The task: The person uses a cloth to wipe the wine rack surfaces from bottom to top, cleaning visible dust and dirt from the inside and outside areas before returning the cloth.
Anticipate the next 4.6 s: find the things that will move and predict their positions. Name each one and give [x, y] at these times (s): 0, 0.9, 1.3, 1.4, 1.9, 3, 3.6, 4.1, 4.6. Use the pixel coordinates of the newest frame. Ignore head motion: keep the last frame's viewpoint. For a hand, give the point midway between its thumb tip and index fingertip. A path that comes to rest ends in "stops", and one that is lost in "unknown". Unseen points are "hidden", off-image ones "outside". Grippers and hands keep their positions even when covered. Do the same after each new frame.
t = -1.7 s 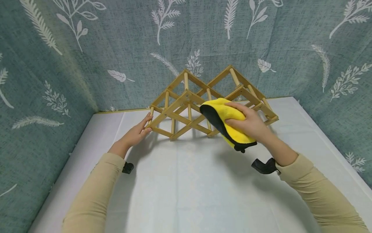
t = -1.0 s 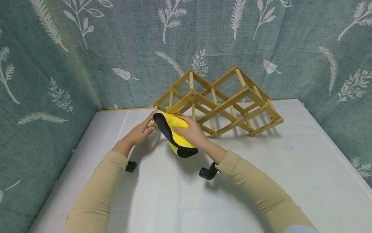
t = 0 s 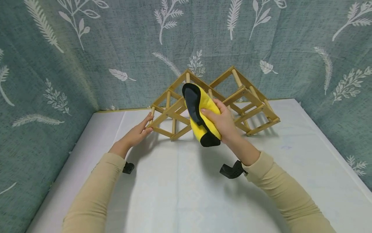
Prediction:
yellow cloth with black trim: [202, 115] [171, 132] [173, 135] [174, 136] [171, 136] [186, 120] [243, 109] [287, 120] [279, 122]
right hand: [197, 106] [168, 120] [175, 128] [174, 130] [166, 125] [181, 110] [239, 99] [284, 109] [281, 114]

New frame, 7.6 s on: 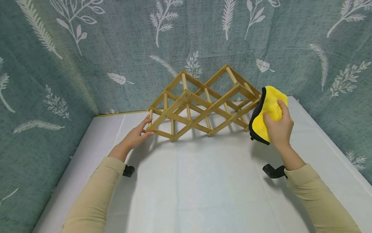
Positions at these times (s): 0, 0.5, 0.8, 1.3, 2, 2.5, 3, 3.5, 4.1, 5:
yellow cloth with black trim: [267, 113] [251, 108] [246, 105] [257, 113] [247, 110] [255, 141] [244, 142] [240, 143] [246, 150] [233, 146]
right hand: [265, 106] [249, 100] [244, 97] [254, 106] [244, 103] [250, 130] [239, 131] [236, 132] [239, 138] [226, 135]

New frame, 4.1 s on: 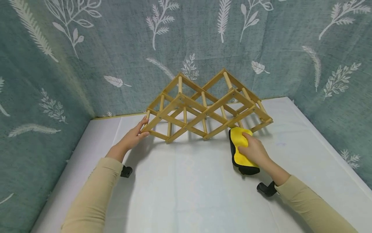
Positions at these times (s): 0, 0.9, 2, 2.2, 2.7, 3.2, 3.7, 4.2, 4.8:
yellow cloth with black trim: [243, 150] [230, 147] [215, 135] [212, 136] [226, 139] [216, 134] [210, 132] [195, 121] [206, 127]
right hand: [236, 139] [223, 136] [206, 123] [207, 127] [217, 128] [207, 123] [202, 121] [188, 110] [197, 116]

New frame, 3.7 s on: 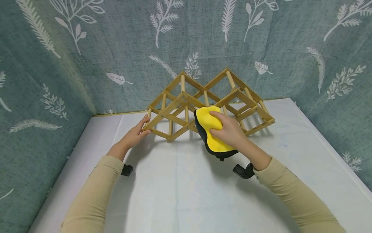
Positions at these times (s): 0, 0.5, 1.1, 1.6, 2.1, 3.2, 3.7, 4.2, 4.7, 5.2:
yellow cloth with black trim: [213, 132] [198, 120] [208, 127] [195, 119] [202, 132] [200, 146] [199, 146] [205, 148] [198, 146] [192, 143]
right hand: [204, 120] [190, 109] [200, 115] [188, 108] [196, 121] [192, 135] [192, 138] [197, 138] [190, 134] [185, 132]

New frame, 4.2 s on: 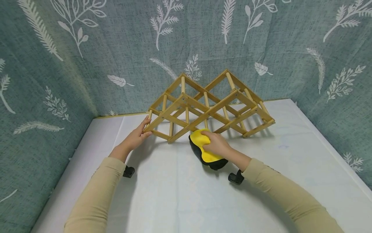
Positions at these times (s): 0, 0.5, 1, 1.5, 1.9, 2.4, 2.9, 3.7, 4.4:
yellow cloth with black trim: [206, 149] [198, 147] [192, 144] [180, 136] [176, 129] [186, 140] [172, 132] [188, 149] [172, 153]
right hand: [197, 139] [190, 135] [185, 133] [175, 125] [174, 121] [180, 129] [169, 123] [180, 139] [165, 142]

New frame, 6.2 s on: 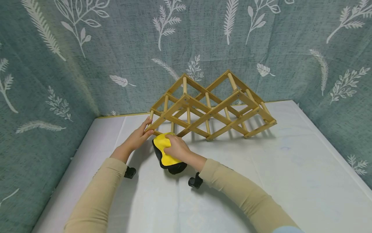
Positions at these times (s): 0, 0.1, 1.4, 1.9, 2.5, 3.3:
yellow cloth with black trim: [167, 153] [166, 152] [206, 159] [242, 156] [272, 156] hidden
left hand: [149, 124] [149, 124] [149, 124] [149, 124] [145, 134] unknown
right hand: [160, 141] [160, 140] [199, 148] [235, 143] [267, 142] unknown

